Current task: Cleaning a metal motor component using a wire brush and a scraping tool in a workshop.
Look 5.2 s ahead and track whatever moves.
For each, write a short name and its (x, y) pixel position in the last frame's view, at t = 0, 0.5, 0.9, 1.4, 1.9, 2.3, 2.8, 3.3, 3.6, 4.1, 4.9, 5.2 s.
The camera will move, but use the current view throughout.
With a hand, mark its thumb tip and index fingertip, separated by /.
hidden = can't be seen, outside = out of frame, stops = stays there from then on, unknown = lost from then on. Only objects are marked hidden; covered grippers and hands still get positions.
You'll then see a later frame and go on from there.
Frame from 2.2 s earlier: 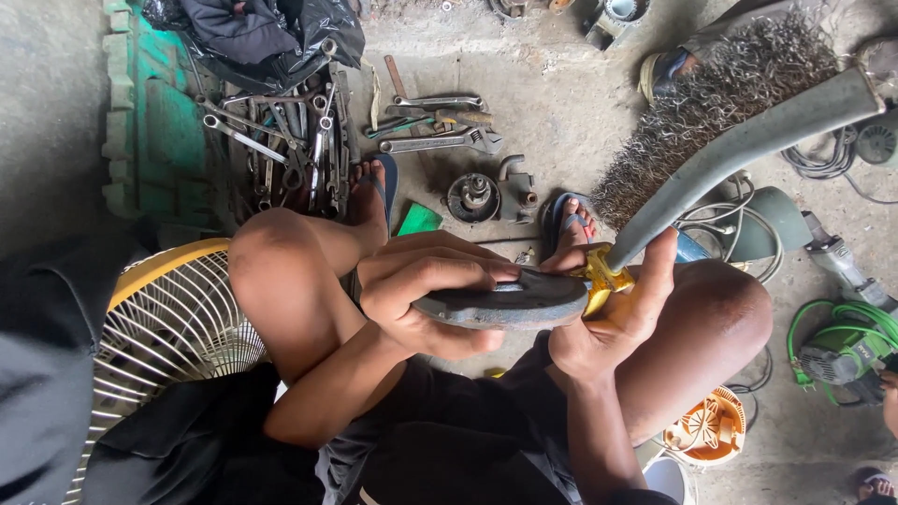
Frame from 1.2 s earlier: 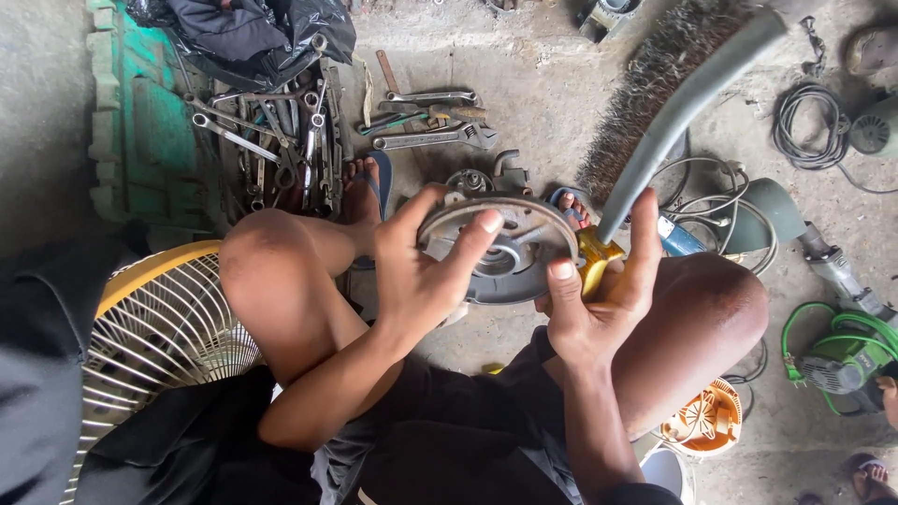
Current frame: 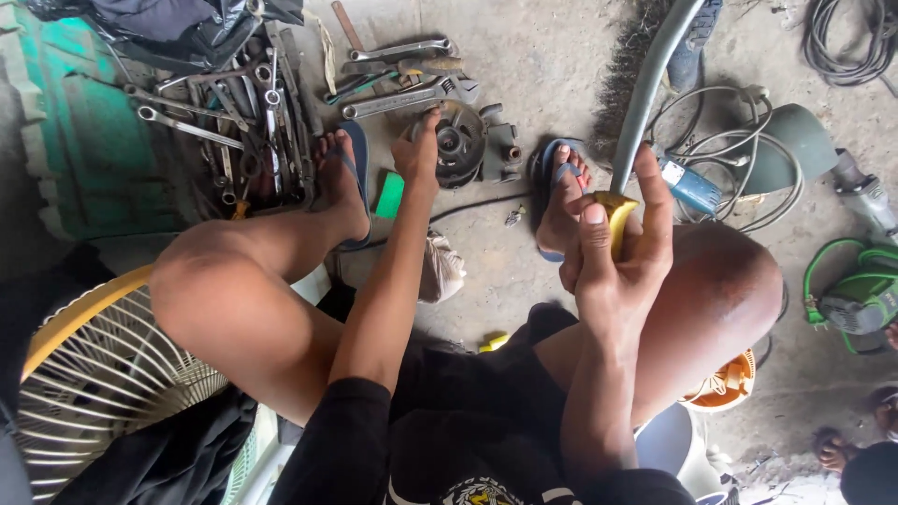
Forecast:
wire brush with yellow handle: (631, 133) (586, 111) (495, 118) (439, 103) (454, 99) (474, 104) (487, 128) (489, 139) (486, 109) (486, 106) (500, 124) (515, 134)
left hand: (440, 109)/(419, 123) (444, 119)/(423, 130) (436, 140)/(419, 146) (424, 144)/(422, 139) (428, 143)/(425, 132) (435, 142)/(432, 127) (431, 140)/(435, 123) (431, 136)/(433, 119) (430, 138)/(435, 118) (432, 136)/(435, 121) (441, 133)/(441, 121) (433, 136)/(434, 124)
right hand: (602, 206)/(649, 157) (565, 187)/(598, 144) (501, 167)/(511, 136) (455, 107)/(452, 105) (467, 110)/(462, 98) (487, 125)/(483, 111) (495, 148)/(493, 134) (499, 159)/(498, 144) (501, 131)/(497, 117) (496, 120)/(491, 110) (500, 149)/(501, 143) (518, 154)/(515, 147)

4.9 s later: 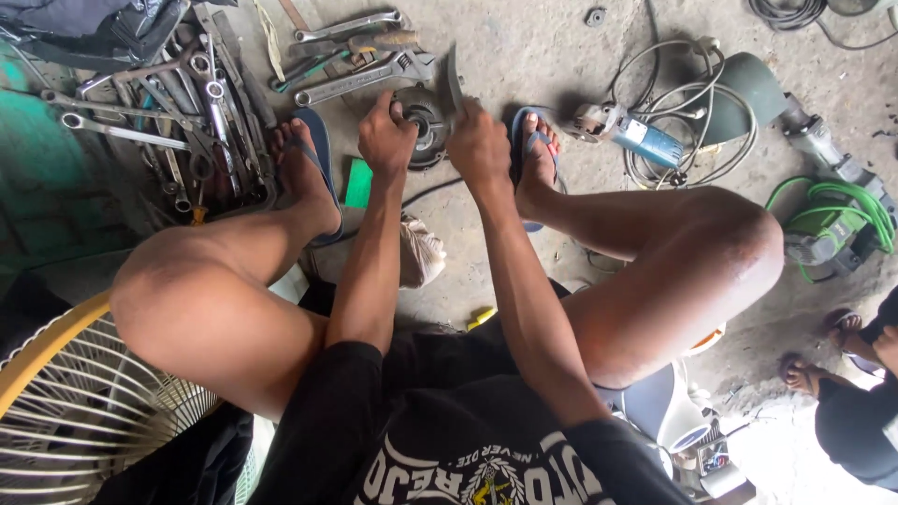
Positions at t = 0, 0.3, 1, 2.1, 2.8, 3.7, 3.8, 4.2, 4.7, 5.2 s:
wire brush with yellow handle: (457, 95) (475, 104) (445, 123) (428, 111) (431, 78) (435, 114) (429, 76) (438, 112) (447, 99) (510, 107)
left hand: (394, 112)/(392, 99) (386, 116)/(385, 103) (381, 116)/(378, 105) (378, 114)/(375, 104) (377, 116)/(373, 107) (382, 122)/(373, 105) (384, 121)/(375, 105) (383, 119)/(377, 104) (378, 119)/(371, 102) (399, 96)/(403, 71)
right hand: (461, 122)/(460, 116) (481, 125)/(476, 118) (444, 161)/(449, 126) (430, 149)/(431, 109) (438, 109)/(436, 75) (439, 156)/(444, 116) (431, 119)/(434, 80) (438, 154)/(447, 114) (455, 137)/(459, 103) (501, 140)/(516, 143)

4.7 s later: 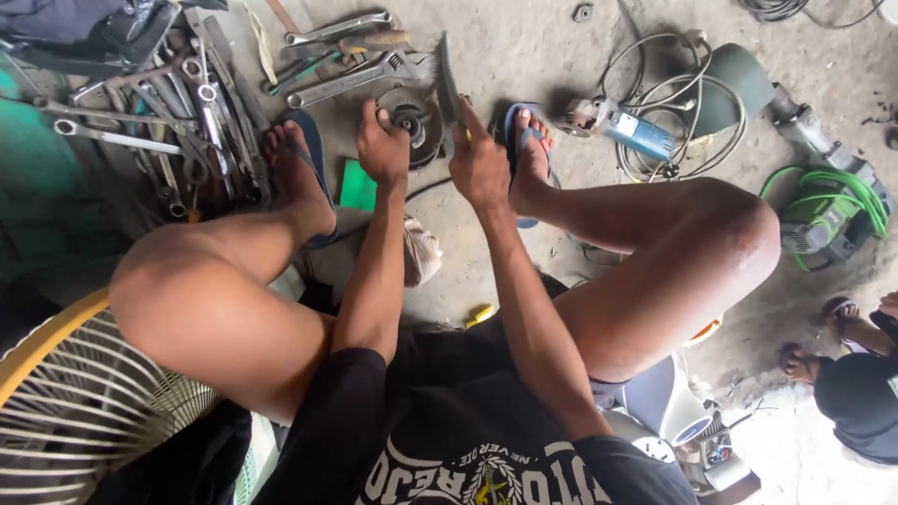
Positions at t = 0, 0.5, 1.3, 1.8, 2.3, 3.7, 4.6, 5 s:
wire brush with yellow handle: (455, 95) (518, 102) (455, 111) (498, 119) (475, 152) (456, 114) (471, 166) (464, 178)
left hand: (387, 117)/(379, 100) (407, 93)/(411, 68) (419, 97)/(405, 97) (413, 95)/(397, 89) (403, 91)/(404, 85) (403, 91)/(393, 82) stops
right hand: (462, 134)/(467, 100) (508, 136)/(524, 140) (454, 145)/(472, 145) (487, 153)/(504, 151) (466, 190)/(483, 187) (456, 155)/(474, 150) (466, 200)/(485, 194) (461, 214)/(478, 213)

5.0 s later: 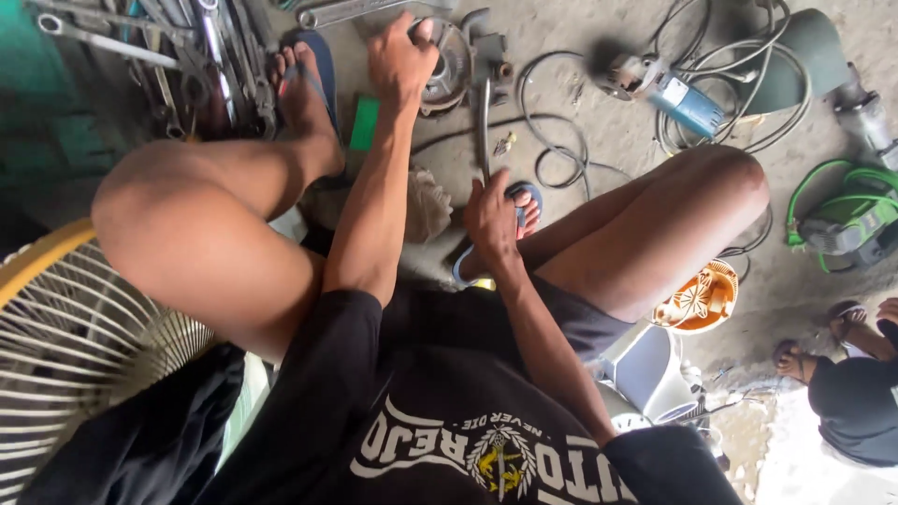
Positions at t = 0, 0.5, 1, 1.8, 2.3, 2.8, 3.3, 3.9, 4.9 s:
wire brush with yellow handle: (484, 147) (473, 127) (471, 100) (508, 125) (490, 147) (489, 152) (473, 137) (498, 146) (469, 125)
right hand: (475, 187)/(493, 189) (467, 176)/(485, 174) (475, 142)/(499, 128) (491, 166)/(508, 171) (485, 188)/(503, 190) (485, 184)/(509, 182) (472, 178)/(492, 181) (489, 185)/(511, 184) (464, 172)/(485, 174)

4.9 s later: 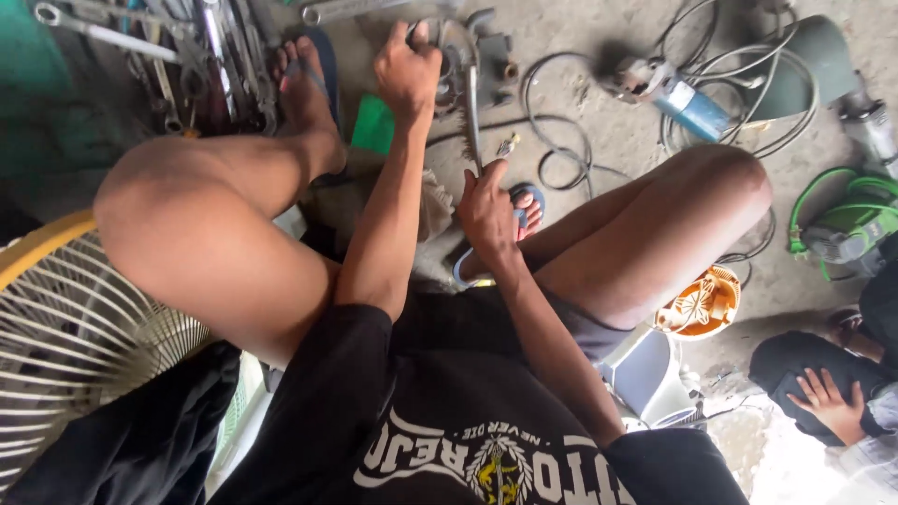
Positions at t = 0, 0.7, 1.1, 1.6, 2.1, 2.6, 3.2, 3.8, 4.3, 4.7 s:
wire brush with yellow handle: (474, 133) (477, 142) (481, 124) (483, 107) (487, 71) (489, 51) (509, 58) (531, 79) (481, 113) (481, 54)
left hand: (417, 39)/(411, 45) (414, 44)/(410, 58) (416, 39)/(411, 49) (414, 41)/(409, 52) (411, 37)/(407, 51) (410, 34)/(406, 48) (416, 52)/(402, 28) (429, 35)/(407, 27) (428, 38)/(420, 44) (425, 34)/(411, 34)
right hand: (469, 181)/(490, 182) (477, 182)/(497, 184) (482, 168)/(501, 164) (482, 148)/(506, 139) (481, 125)/(514, 109) (488, 101)/(517, 98) (511, 108)/(530, 101) (531, 128)/(549, 76) (494, 167)/(493, 124) (492, 113)/(490, 68)

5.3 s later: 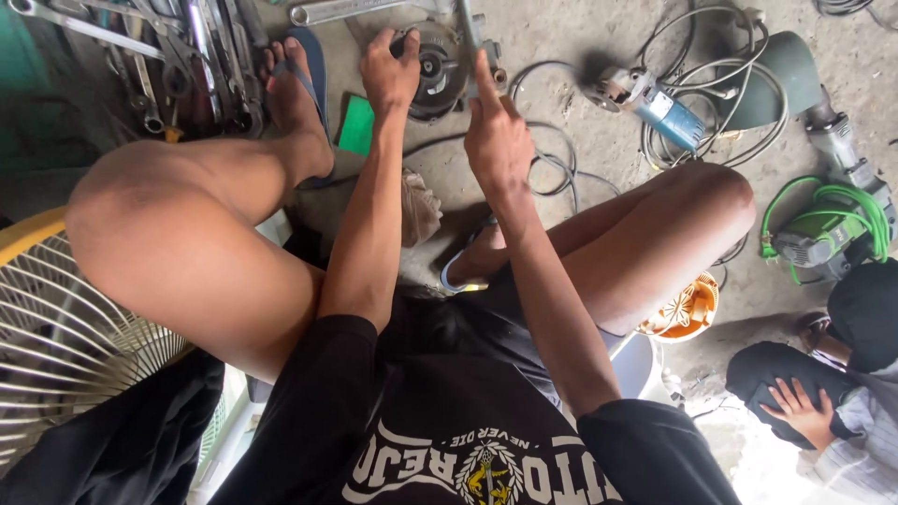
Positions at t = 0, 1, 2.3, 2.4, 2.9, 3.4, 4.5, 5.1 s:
wire brush with yellow handle: (474, 45) (492, 109) (474, 42) (473, 96) (471, 51) (475, 41) (483, 59) (492, 59)
right hand: (478, 113)/(483, 63) (491, 172)/(498, 122) (485, 113)/(490, 58) (481, 153)/(484, 100) (477, 122)/(478, 70) (481, 110)/(485, 59) (483, 123)/(488, 70) (490, 128)/(497, 75)

